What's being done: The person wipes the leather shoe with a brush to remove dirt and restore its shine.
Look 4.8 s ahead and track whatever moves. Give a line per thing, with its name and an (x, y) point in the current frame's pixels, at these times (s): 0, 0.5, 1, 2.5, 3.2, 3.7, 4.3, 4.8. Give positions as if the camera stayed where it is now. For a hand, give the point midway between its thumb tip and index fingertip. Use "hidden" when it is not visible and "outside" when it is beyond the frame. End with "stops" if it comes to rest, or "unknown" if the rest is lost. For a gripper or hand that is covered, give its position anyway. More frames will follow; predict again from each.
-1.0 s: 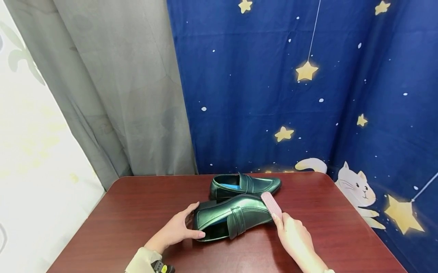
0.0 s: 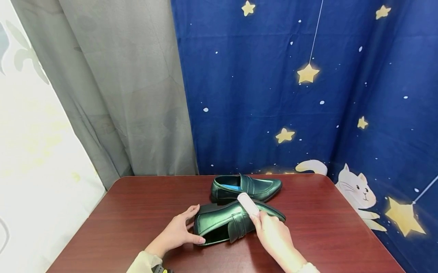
pink shoe brush: (250, 206) (236, 210) (224, 215) (206, 225) (214, 221) (221, 216) (232, 211) (243, 209)
right hand: (252, 221) (238, 224) (227, 227) (210, 237) (217, 233) (225, 228) (235, 224) (247, 222)

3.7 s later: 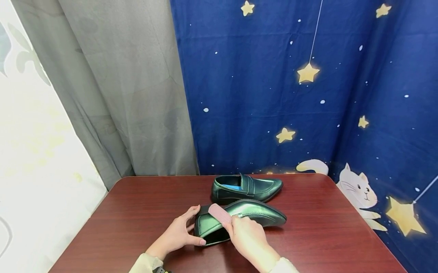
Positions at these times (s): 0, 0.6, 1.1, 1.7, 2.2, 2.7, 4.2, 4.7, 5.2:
pink shoe brush: (222, 216) (232, 211) (243, 208) (255, 209) (269, 210) (279, 213) (271, 208) (264, 208) (253, 206)
right hand: (226, 228) (235, 224) (247, 222) (258, 222) (271, 225) (280, 229) (273, 224) (267, 222) (256, 220)

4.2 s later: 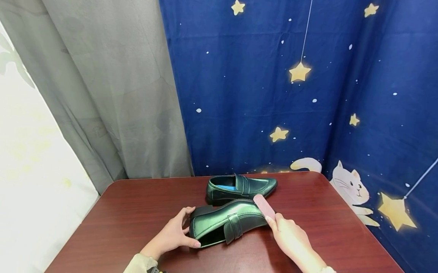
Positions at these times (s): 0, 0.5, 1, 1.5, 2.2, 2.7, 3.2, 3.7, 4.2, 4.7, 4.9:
pink shoe brush: (266, 208) (259, 207) (247, 206) (237, 209) (225, 214) (217, 218) (207, 223) (201, 228) (200, 229) (201, 228) (203, 226)
right hand: (268, 224) (262, 222) (252, 220) (242, 222) (230, 225) (221, 229) (211, 234) (204, 240) (204, 241) (205, 239) (207, 238)

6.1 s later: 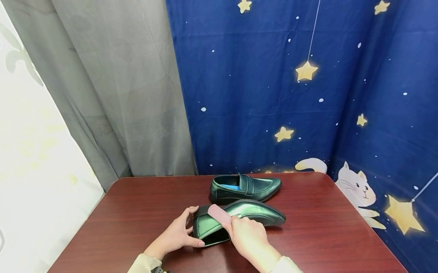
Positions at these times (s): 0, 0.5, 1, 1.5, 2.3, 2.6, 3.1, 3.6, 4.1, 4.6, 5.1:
pink shoe brush: (222, 217) (228, 214) (238, 211) (248, 209) (269, 211) (277, 214) (286, 218) (301, 223) (305, 230) stops
left hand: (197, 226) (197, 226) (197, 225) (197, 224) (197, 224) (197, 224) (197, 224) (197, 225) (198, 224) (201, 217) (204, 211)
right hand: (226, 229) (232, 225) (242, 221) (253, 221) (273, 227) (280, 229) (288, 234) (303, 236) (309, 245) stops

